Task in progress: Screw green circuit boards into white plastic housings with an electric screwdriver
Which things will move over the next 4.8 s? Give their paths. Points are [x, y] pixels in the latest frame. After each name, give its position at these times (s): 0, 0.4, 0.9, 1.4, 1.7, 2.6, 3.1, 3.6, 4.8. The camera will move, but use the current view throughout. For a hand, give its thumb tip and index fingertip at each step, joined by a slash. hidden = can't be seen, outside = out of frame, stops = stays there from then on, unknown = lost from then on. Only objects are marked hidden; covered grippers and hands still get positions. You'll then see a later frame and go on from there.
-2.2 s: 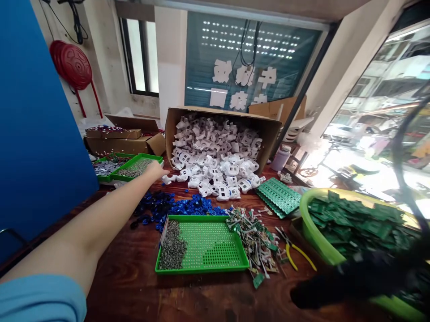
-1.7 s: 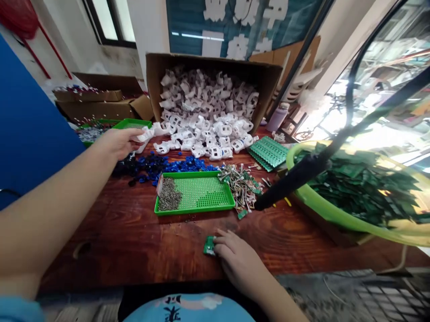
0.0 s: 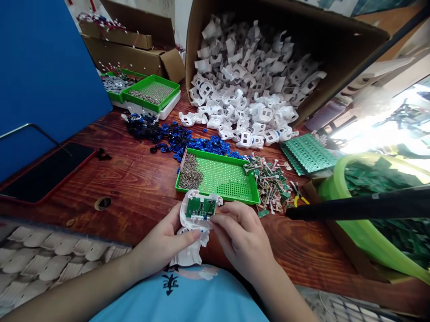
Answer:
white plastic housing: [195, 227] [195, 228] [195, 229] [191, 231] [191, 232] [194, 231] [180, 227] [140, 226] [138, 224]
large green circuit board: [200, 207] [200, 209] [199, 209] [197, 211] [196, 211] [195, 215] [184, 205] [141, 206] [134, 204]
left hand: [202, 229]/[202, 202] [198, 220]/[200, 201] [199, 220]/[201, 205] [200, 219]/[200, 206] [196, 216]/[197, 206] [197, 217]/[197, 206] [183, 209]/[183, 196] [140, 221]/[147, 204] [133, 224]/[138, 200]
right hand: [217, 223]/[213, 218] [215, 223]/[213, 220] [212, 223]/[210, 220] [209, 222]/[208, 222] [206, 224]/[205, 223] [201, 214]/[207, 208] [198, 209]/[202, 192] [159, 150]/[163, 147] [155, 156]/[161, 152]

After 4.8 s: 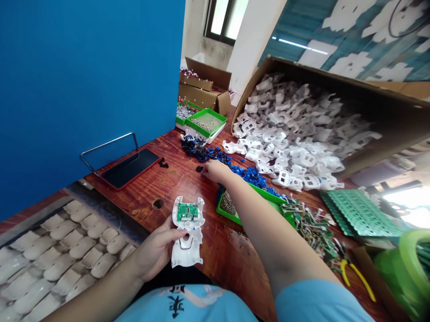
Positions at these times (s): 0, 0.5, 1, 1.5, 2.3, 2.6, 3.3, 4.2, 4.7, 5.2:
white plastic housing: [187, 232] [200, 226] [223, 239] [221, 244] [268, 277] [273, 276] [274, 284] stops
large green circuit board: [187, 212] [196, 206] [219, 217] [222, 222] [267, 254] [272, 255] [267, 255] stops
blue plastic button: hidden [211, 232] [223, 251] [220, 249] [265, 285] [268, 281] stops
small green circuit board with wire: hidden hidden hidden hidden [307, 272] [312, 294] [318, 277] [272, 246] [281, 232] [265, 233]
left hand: [187, 230]/[187, 209] [203, 250]/[200, 212] [232, 255]/[218, 217] [232, 256]/[221, 225] [278, 296]/[268, 265] [278, 289]/[267, 246] [307, 275]/[308, 258] [266, 243]/[268, 236] [274, 230]/[273, 223] [262, 234]/[262, 227]
right hand: [201, 173]/[206, 170] [220, 230]/[218, 225] [232, 251]/[228, 244] [297, 268]/[293, 260] [302, 269]/[310, 269] [310, 296]/[317, 292] [315, 292]/[331, 266] [276, 256]/[280, 240] [290, 243]/[283, 233] [275, 246]/[270, 238]

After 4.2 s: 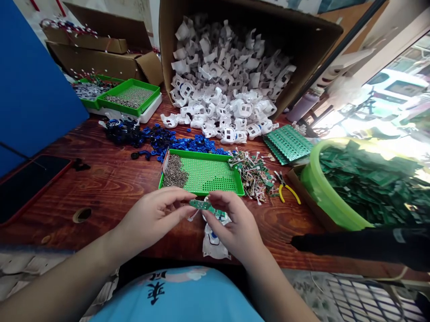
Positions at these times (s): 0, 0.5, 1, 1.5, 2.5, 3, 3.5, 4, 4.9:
small green circuit board with wire: [200, 206] [204, 190] [198, 196] [228, 194] [186, 218] [195, 212] [197, 205] [193, 206] [182, 231]
left hand: [192, 206]/[197, 198] [194, 191]/[196, 185] [192, 198]/[194, 191] [148, 153]/[147, 150] [180, 226]/[180, 221] [176, 220]/[184, 212] [176, 221]/[188, 214] [181, 230]/[190, 217] [180, 238]/[184, 237]
right hand: [208, 213]/[208, 196] [211, 197]/[210, 189] [209, 203]/[206, 198] [231, 206]/[234, 194] [195, 227]/[194, 219] [201, 222]/[201, 214] [202, 215]/[203, 208] [200, 216]/[201, 209] [193, 234]/[189, 228]

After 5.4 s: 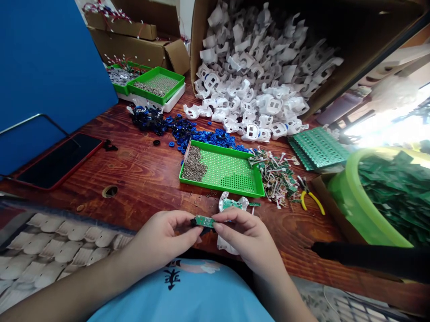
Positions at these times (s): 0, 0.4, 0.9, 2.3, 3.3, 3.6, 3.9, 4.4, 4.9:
left hand: [204, 229]/[205, 232] [204, 229]/[198, 244] [202, 223]/[205, 227] [202, 218]/[207, 215] [199, 228]/[200, 236] [202, 228]/[203, 235] [204, 226]/[210, 224] [204, 230]/[212, 223] [202, 228]/[208, 225]
right hand: [216, 226]/[213, 221] [215, 226]/[210, 222] [216, 226]/[207, 223] [210, 227]/[205, 216] [210, 232]/[205, 221] [212, 234]/[208, 222] [214, 230]/[210, 220] [215, 235]/[210, 224] [213, 234]/[208, 227]

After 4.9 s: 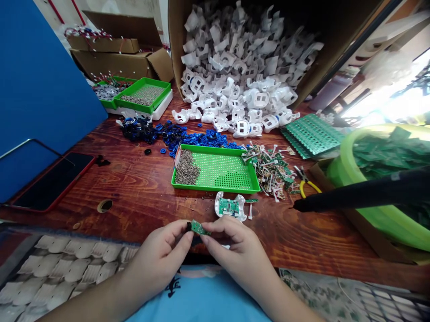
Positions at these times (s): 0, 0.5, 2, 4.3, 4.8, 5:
small green circuit board with wire: [198, 228] [195, 227] [189, 222] hidden hidden hidden
left hand: [194, 232]/[203, 228] [193, 233]/[202, 225] [186, 222]/[193, 226] unknown
right hand: [206, 237]/[201, 230] [206, 235]/[200, 229] [201, 238]/[190, 219] unknown

